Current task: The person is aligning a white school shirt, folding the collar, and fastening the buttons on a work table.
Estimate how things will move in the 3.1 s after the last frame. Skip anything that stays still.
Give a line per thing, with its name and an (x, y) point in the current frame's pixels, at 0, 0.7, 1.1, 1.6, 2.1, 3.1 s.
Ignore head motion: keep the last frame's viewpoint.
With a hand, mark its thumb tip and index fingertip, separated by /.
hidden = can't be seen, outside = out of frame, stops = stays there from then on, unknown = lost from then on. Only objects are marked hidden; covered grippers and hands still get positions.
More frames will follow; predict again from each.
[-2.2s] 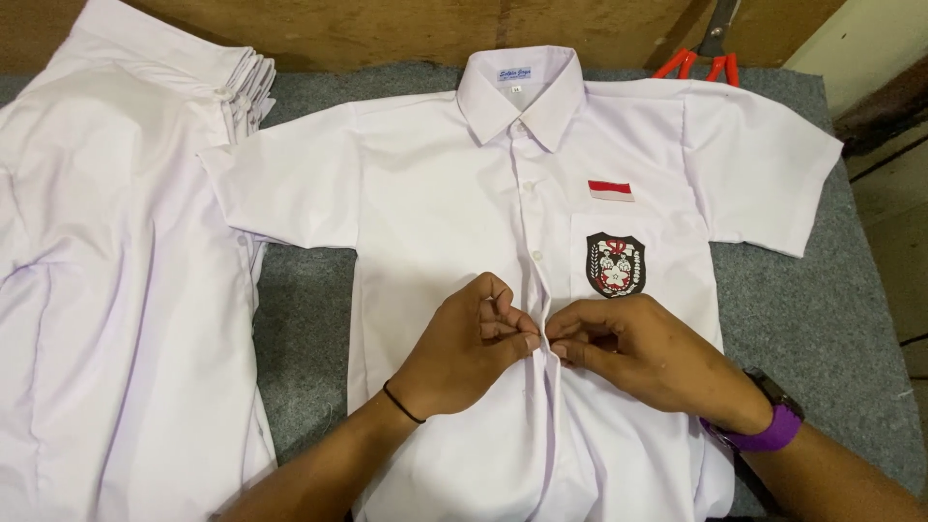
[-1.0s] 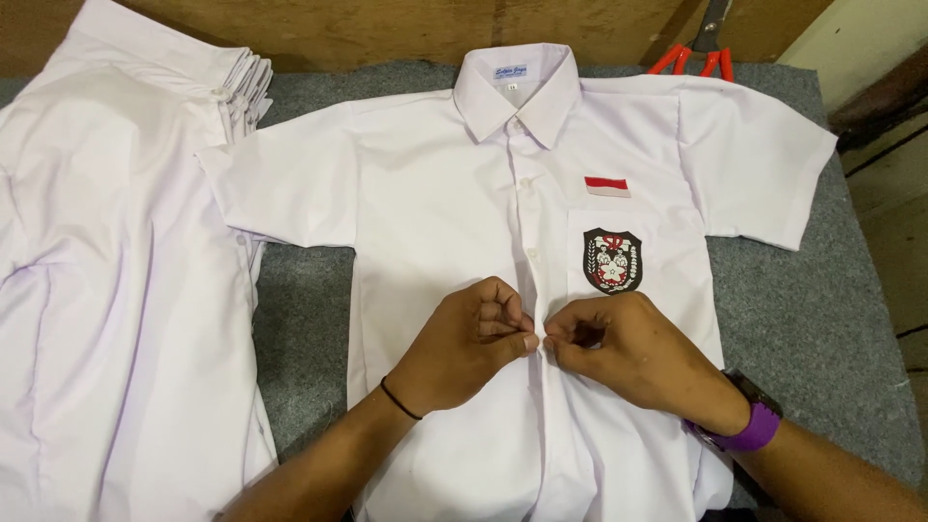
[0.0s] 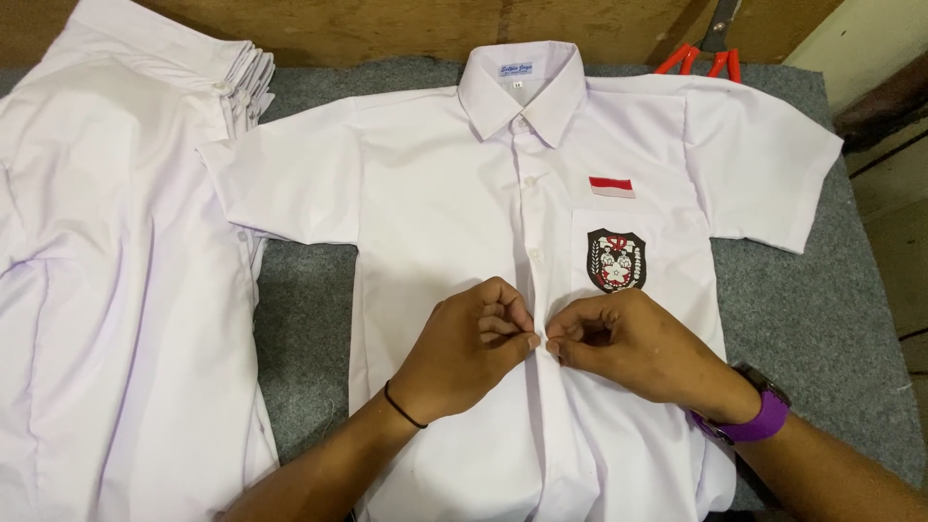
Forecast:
left hand: (530, 338)/(525, 328) (530, 336)/(525, 318) (533, 341)/(526, 312) (535, 345)/(527, 303) (534, 334)/(527, 305) (534, 341)/(518, 262)

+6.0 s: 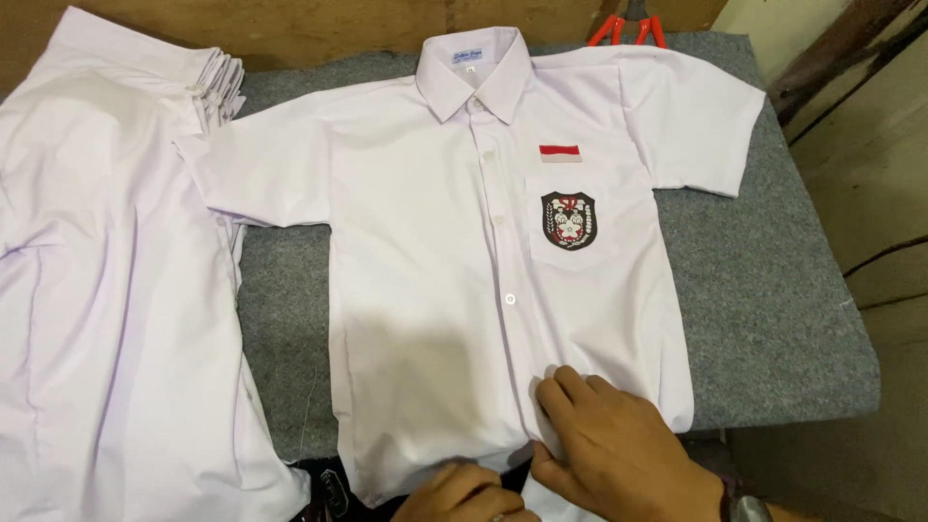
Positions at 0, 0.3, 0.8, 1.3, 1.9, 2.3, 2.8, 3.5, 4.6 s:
left hand: (513, 505)/(529, 518) (509, 473)/(509, 433) (524, 436)/(546, 416) (491, 412)/(502, 423) (504, 484)/(478, 442) (468, 471)/(456, 427) (525, 460)/(549, 436) (436, 422)/(419, 391) (365, 398)/(389, 371)
right hand: (531, 450)/(547, 410) (556, 412)/(584, 426) (605, 400)/(614, 436) (549, 407)/(572, 407) (582, 409)/(597, 416) (628, 396)/(615, 389) (633, 393)/(617, 387) (617, 380)/(617, 383) (624, 371)/(617, 375)

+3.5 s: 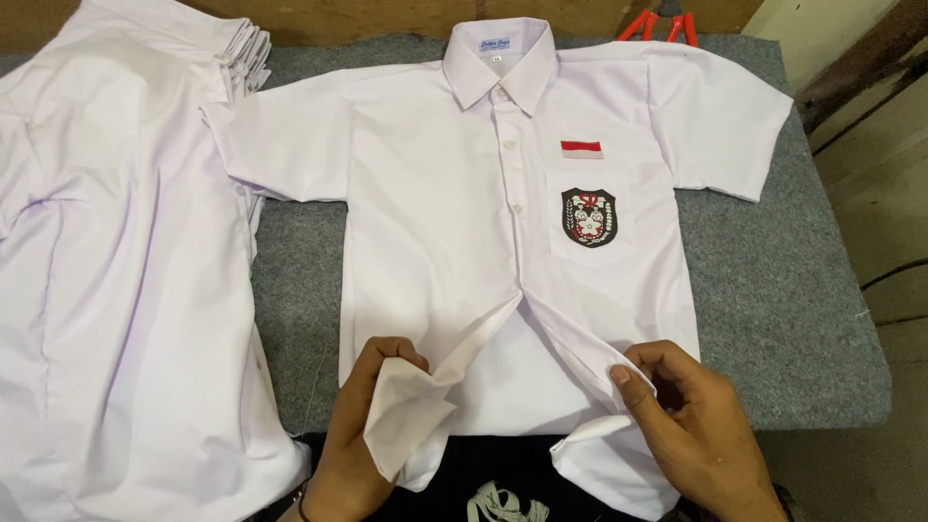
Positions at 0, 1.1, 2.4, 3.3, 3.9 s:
left hand: (436, 402)/(420, 371) (367, 372)/(393, 348) (434, 474)/(447, 487) (402, 398)/(394, 403) (536, 462)/(511, 463)
right hand: (618, 375)/(617, 378) (626, 366)/(619, 370) (655, 363)/(640, 354) (648, 370)/(637, 355) (584, 396)/(595, 394)

